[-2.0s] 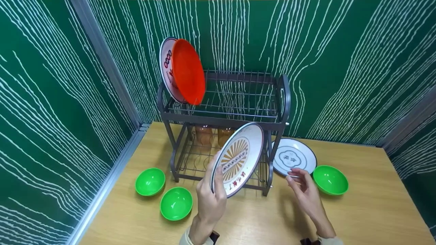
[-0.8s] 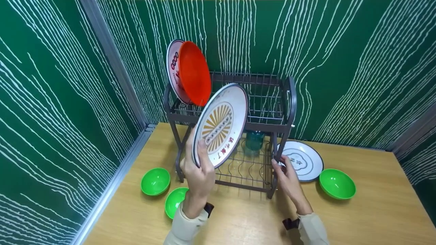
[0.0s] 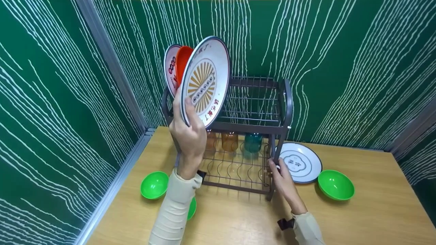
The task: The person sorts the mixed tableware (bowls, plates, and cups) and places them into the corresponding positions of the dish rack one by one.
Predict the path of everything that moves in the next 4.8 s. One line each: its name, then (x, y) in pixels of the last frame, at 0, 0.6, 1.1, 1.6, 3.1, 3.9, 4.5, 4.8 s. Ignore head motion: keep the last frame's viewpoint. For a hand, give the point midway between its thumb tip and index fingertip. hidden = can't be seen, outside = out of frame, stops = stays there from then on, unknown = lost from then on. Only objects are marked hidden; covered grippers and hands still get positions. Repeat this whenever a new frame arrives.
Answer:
white plate with yellow sunburst pattern: (204, 84) (197, 66) (200, 70) (205, 72) (204, 74) (202, 77) stops
left hand: (196, 94) (191, 72) (198, 71) (207, 74) (204, 66) (216, 87) (225, 110) (234, 128)
right hand: (278, 159) (279, 160) (278, 160) (278, 161) (278, 162) (294, 161) (308, 159) (318, 155)

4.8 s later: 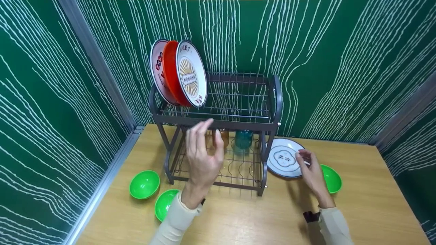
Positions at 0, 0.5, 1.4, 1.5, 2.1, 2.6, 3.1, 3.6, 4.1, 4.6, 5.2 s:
white plate with blue rim and flower outline: (284, 159) (284, 159) (284, 159) (284, 159) (286, 158) (286, 157) (286, 156) (287, 156) (288, 158) (286, 162) (289, 167)
left hand: (224, 126) (243, 159) (258, 198) (260, 200) (265, 207) (272, 206) (271, 205) (271, 205) (268, 205) (267, 205) (270, 207)
right hand: (307, 150) (315, 144) (314, 140) (314, 141) (310, 148) (310, 149) (311, 144) (312, 143) (312, 143) (312, 146) (315, 148)

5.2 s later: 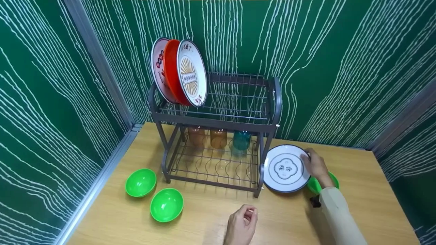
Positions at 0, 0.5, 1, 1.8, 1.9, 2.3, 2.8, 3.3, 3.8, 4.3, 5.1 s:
white plate with blue rim and flower outline: (286, 169) (290, 175) (300, 185) (306, 199) (306, 200) (300, 200) (296, 203) (280, 203) (263, 196) (248, 182) (222, 149)
left hand: (266, 209) (269, 211) (276, 207) (290, 190) (291, 189) (289, 186) (284, 188) (269, 190) (253, 188) (237, 177) (209, 156)
right hand: (312, 151) (316, 156) (327, 162) (334, 173) (332, 174) (329, 174) (329, 174) (315, 179) (304, 174) (291, 168) (283, 161)

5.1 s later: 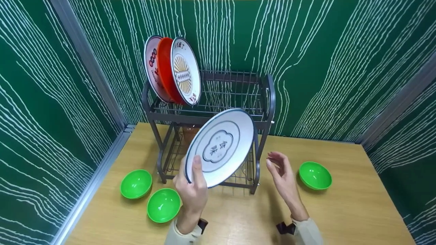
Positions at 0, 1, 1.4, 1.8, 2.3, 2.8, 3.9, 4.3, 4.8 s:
white plate with blue rim and flower outline: (219, 147) (216, 114) (211, 101) (208, 84) (203, 52) (197, 42) (205, 61) (204, 62) (200, 67)
left hand: (207, 154) (203, 121) (200, 108) (197, 91) (194, 57) (193, 39) (206, 60) (203, 60) (199, 58)
right hand: (278, 156) (261, 151) stops

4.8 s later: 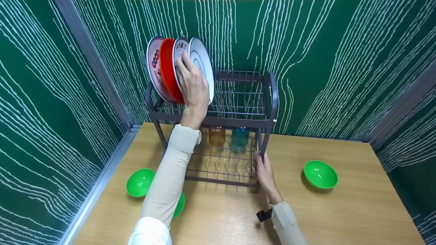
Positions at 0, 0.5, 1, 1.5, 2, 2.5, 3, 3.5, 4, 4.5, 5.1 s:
small green bowl: (180, 205) (180, 205) (180, 205) (180, 205) (180, 205) (180, 205) (180, 205) (168, 203) (168, 203) (169, 204) (173, 198)
left hand: (200, 58) (206, 55) (202, 64) (199, 84) (200, 113) (187, 153) (165, 187) (162, 199) (166, 209) (168, 209) (170, 198)
right hand: (265, 153) (265, 153) (265, 153) (266, 153) (271, 159) (272, 160) (268, 158) stops

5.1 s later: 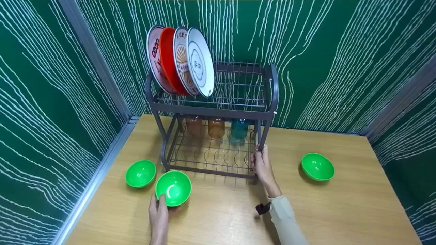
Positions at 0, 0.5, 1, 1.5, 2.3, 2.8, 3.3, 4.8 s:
small green bowl: (173, 189) (177, 178) (179, 165) (183, 149) (186, 146) stops
left hand: (170, 189) (174, 177) (177, 162) (185, 146) (192, 144) (194, 143) (195, 143) (169, 146)

